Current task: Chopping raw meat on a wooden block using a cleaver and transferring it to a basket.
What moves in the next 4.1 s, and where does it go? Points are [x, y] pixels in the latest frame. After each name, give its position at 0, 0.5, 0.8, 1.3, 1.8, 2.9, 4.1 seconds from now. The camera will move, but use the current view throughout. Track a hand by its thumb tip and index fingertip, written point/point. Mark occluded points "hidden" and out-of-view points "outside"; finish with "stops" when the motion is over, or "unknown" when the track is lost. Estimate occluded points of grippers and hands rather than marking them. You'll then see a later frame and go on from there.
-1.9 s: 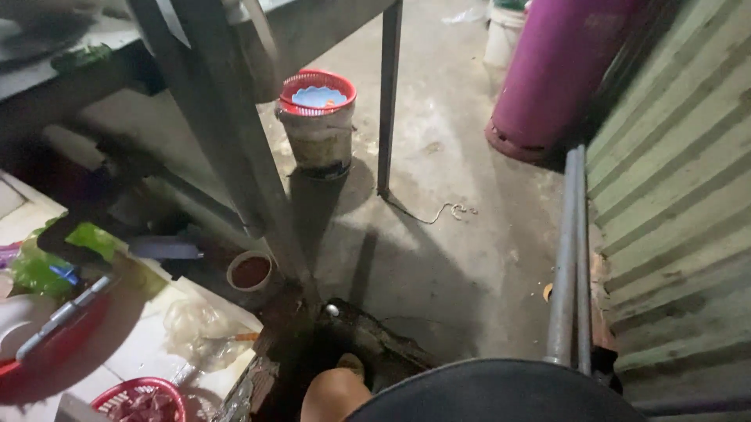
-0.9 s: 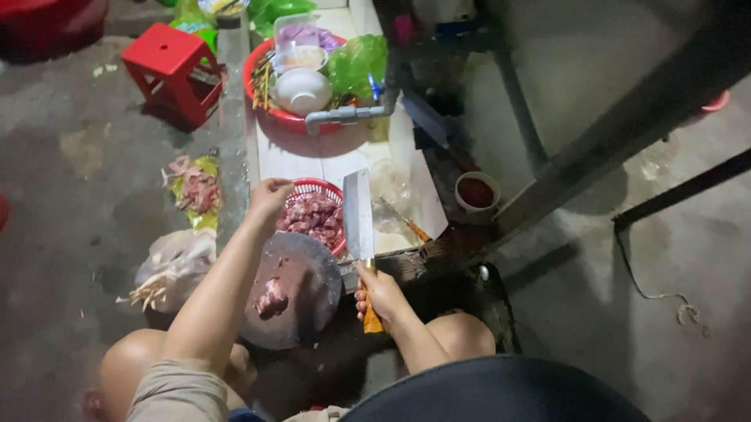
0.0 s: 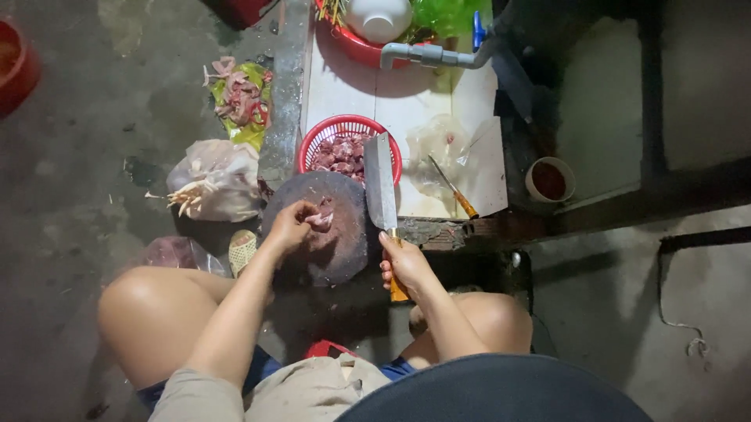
cleaver with wooden handle: [383, 202] [364, 208] [356, 212] [363, 214] [355, 228] [340, 247] [327, 244]
small chunk of raw meat: [320, 218] [322, 221] [320, 227] [304, 201] [315, 215] [318, 222] [313, 241]
left hand: [305, 224]/[316, 211] [320, 229]/[319, 208] [325, 237]/[317, 225] [305, 214]/[309, 199] [303, 231]/[300, 220] [324, 238]/[320, 232] [310, 235]/[301, 231]
right hand: [378, 232]/[384, 254] [367, 243]/[374, 263] [365, 247]/[374, 269] [372, 250]/[380, 273] [371, 268]/[381, 283] [362, 300]/[376, 310] [353, 277]/[369, 282]

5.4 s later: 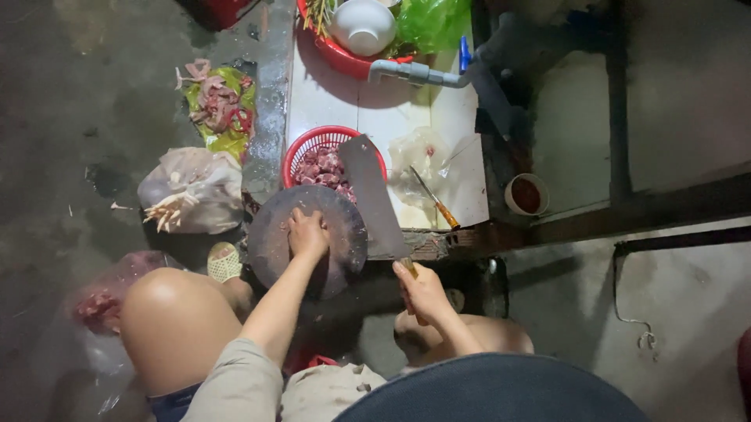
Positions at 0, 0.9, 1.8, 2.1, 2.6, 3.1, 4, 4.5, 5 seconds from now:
cleaver with wooden handle: [378, 212] [326, 227] [324, 211] stops
left hand: [325, 230]/[319, 222] [294, 150]/[290, 142] [297, 186]/[287, 176] [305, 187]/[293, 178] [320, 183]/[309, 179] [325, 186]/[312, 181] [338, 182]/[328, 187] [341, 151]/[329, 138] [325, 151]/[325, 138]
right hand: [395, 263]/[401, 288] [354, 273]/[371, 261] [351, 173]/[348, 170] [353, 180]/[352, 171] [358, 165]/[355, 166] [358, 178]/[368, 174] [350, 148]/[352, 150] [333, 130]/[336, 106] [338, 131]/[337, 120]

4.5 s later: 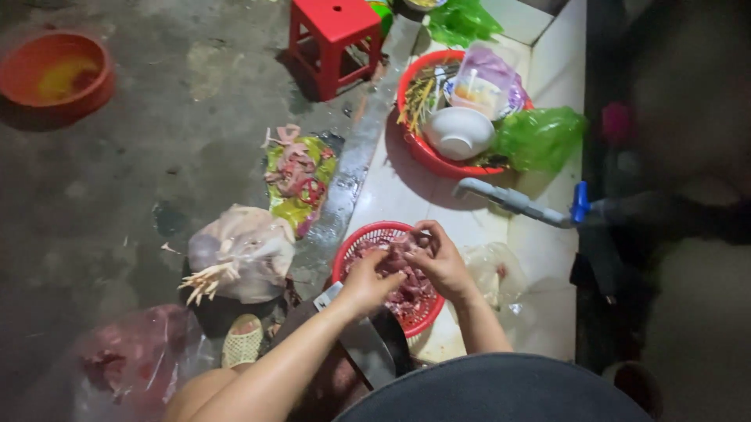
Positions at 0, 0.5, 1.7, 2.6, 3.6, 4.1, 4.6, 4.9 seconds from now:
left hand: [407, 278]/[397, 255] [389, 269]/[393, 254] [392, 274]/[387, 260] [390, 275]/[384, 260] [389, 276]/[384, 262] [387, 275]/[382, 260] [402, 253]/[397, 242] [343, 247]/[341, 228]
right hand: [405, 255]/[416, 228] [410, 254]/[412, 239] [408, 274]/[406, 271] [415, 273]/[416, 260] [417, 271]/[413, 258] [428, 260]/[432, 255] [416, 302]/[418, 290] [417, 389]/[411, 371]

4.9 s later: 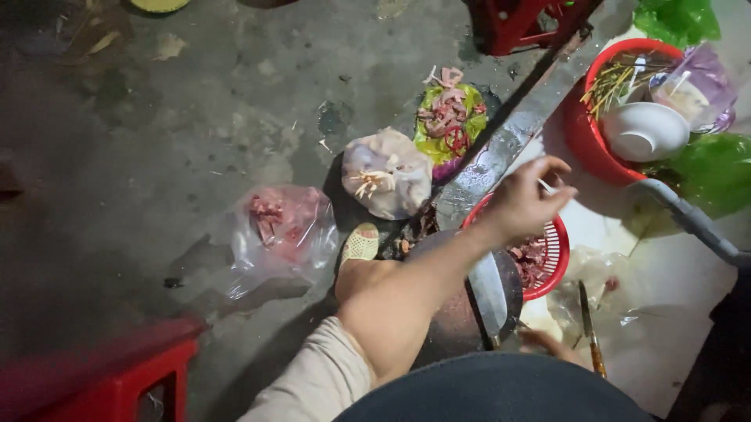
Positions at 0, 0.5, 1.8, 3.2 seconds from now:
large slab of raw ribs: [282, 218] [282, 218] [284, 237] [314, 160]
left hand: [571, 191]/[567, 175] [283, 235]/[280, 232] [278, 246]/[271, 233] [282, 188]/[271, 143]
right hand: [533, 335]/[528, 320] [527, 347]/[524, 320] [509, 357]/[514, 341] [502, 350]/[504, 338]

